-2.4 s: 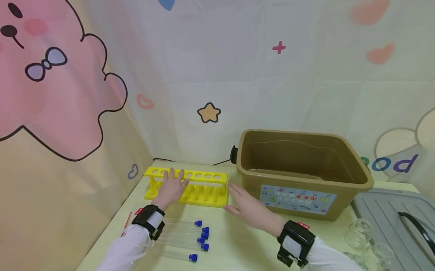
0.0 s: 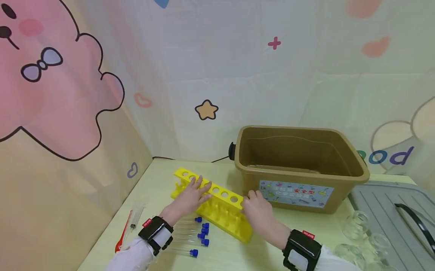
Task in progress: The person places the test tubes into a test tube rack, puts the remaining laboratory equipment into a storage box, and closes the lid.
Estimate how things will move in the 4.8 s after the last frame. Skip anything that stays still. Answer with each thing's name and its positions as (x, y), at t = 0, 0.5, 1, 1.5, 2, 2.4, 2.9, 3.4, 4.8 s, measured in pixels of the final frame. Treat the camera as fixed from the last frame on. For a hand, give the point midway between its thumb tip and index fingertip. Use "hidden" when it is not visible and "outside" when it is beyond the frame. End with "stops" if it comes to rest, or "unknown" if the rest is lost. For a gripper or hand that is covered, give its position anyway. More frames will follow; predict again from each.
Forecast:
yellow test tube rack: (213, 204) (229, 209) (240, 212) (252, 214) (264, 215) (268, 216) (273, 218) stops
left hand: (215, 186) (215, 182) (210, 182) (216, 185) (224, 189) (227, 192) stops
right hand: (245, 204) (261, 211) (275, 211) (289, 211) (301, 207) (305, 204) (310, 204) (312, 205) (312, 206)

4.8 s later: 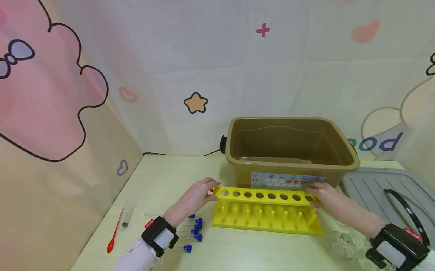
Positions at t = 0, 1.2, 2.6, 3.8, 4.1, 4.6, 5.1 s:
clear test tube with blue cap: (192, 216) (192, 216) (192, 216) (173, 212) (173, 211) (171, 207) (172, 193)
left hand: (222, 188) (179, 203) (183, 206) (194, 207) (194, 208) (191, 202) (189, 186)

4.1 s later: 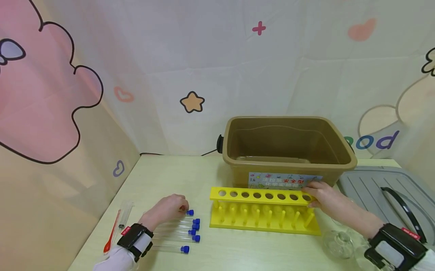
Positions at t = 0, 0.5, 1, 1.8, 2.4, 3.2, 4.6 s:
clear test tube with blue cap: (170, 212) (168, 208) (168, 194) (174, 179) (192, 171) (214, 172) (219, 179)
left hand: (192, 208) (188, 203) (186, 187) (188, 165) (198, 157) (216, 157) (221, 165)

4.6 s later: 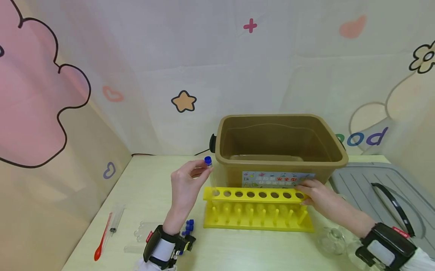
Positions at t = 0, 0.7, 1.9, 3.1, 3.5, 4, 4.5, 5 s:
clear test tube with blue cap: (212, 179) (213, 183) (216, 194) (216, 199) stops
clear test tube with blue cap: (162, 223) (162, 223) (162, 223) (162, 223) (162, 223) (162, 223) (162, 223) (173, 220)
left hand: (214, 165) (216, 167) (218, 176) (193, 194) (182, 210) (185, 212) stops

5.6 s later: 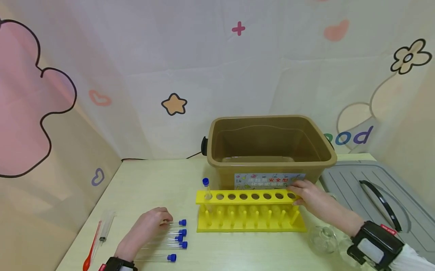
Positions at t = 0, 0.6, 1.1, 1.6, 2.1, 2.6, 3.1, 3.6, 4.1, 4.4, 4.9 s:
clear test tube with blue cap: (162, 224) (164, 220) (166, 201) (166, 188) (168, 180) (182, 178) (200, 178) (216, 181) (218, 184) (219, 186) (220, 189)
left hand: (177, 217) (177, 214) (178, 196) (178, 182) (179, 173) (187, 169) (203, 169) (217, 173) (220, 175) (222, 176) (224, 177)

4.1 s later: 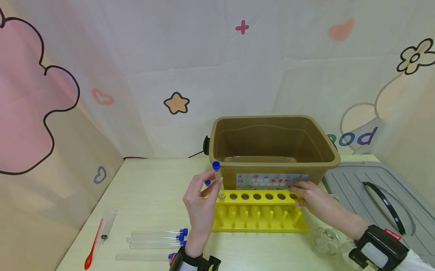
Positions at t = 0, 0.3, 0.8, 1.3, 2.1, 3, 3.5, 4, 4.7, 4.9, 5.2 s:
clear test tube with blue cap: (220, 184) (221, 186) (222, 189) (221, 192) (221, 197) (222, 202) stops
left hand: (222, 175) (224, 176) (226, 177) (225, 179) (225, 183) (225, 187) (220, 199) (201, 207) (180, 226) stops

